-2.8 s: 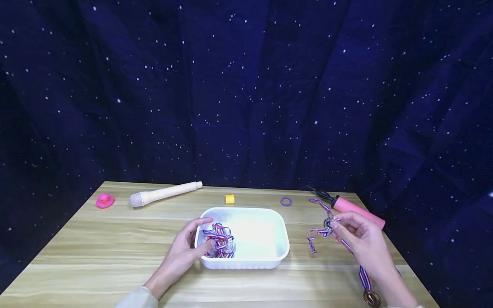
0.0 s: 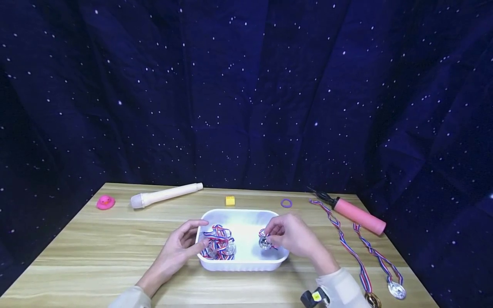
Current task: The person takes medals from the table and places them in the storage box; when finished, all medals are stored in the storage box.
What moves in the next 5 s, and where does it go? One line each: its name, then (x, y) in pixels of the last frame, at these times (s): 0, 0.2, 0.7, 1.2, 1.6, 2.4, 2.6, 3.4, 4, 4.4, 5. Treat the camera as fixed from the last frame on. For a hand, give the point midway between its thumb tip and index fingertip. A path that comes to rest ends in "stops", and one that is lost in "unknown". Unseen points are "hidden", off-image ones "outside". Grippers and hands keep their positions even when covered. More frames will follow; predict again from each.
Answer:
silver medal with striped ribbon: (265, 243) (264, 250) (265, 254) stops
bronze medal with striped ribbon: (372, 299) (372, 299) (372, 299) (372, 299) (372, 299) (372, 299) (372, 299) (366, 299) (364, 298) (358, 294) (357, 272)
right hand: (262, 236) (262, 243) (261, 233) (277, 207) (311, 199) (352, 248) (355, 258) (352, 287) (352, 290) (346, 287) (346, 270)

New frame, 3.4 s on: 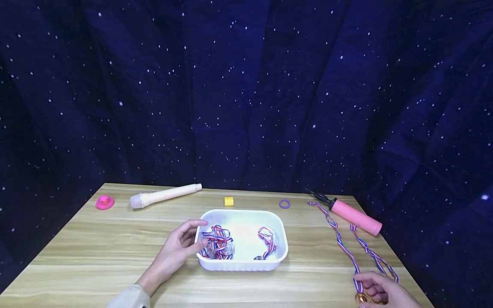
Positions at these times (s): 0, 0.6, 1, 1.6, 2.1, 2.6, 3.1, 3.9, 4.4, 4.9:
bronze medal with striped ribbon: (363, 298) (360, 296) (354, 293) (354, 271) (350, 239) (356, 186) (352, 152) (314, 130) (283, 169) (275, 201)
right hand: (349, 286) (349, 289) (343, 287) (343, 269) (341, 238) (343, 183) (338, 149) (302, 130) (273, 167) (270, 194)

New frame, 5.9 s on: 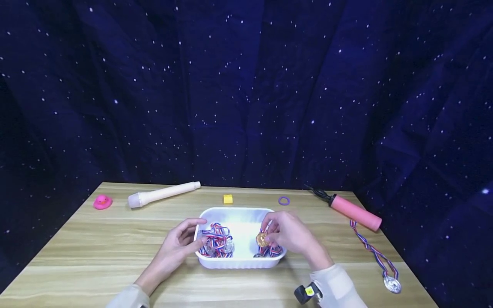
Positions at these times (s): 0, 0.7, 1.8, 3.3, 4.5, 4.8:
bronze medal with striped ribbon: (263, 240) (256, 249) stops
silver medal with striped ribbon: (391, 284) (391, 284) (391, 284) (392, 282) (380, 276) (373, 271)
right hand: (260, 234) (268, 211) (359, 215) (376, 273) (372, 273) (360, 263)

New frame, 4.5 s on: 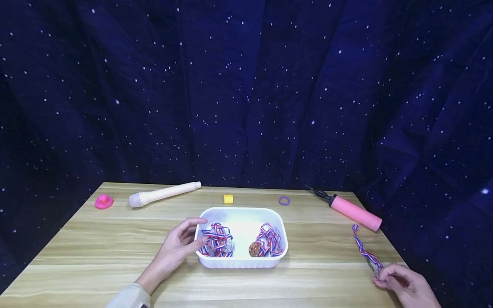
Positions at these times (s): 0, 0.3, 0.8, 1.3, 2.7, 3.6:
silver medal with striped ribbon: (380, 275) (373, 269) (362, 255) (349, 223) (275, 182) hidden
right hand: (372, 273) (360, 263) (354, 249) (338, 220) (272, 180) unknown

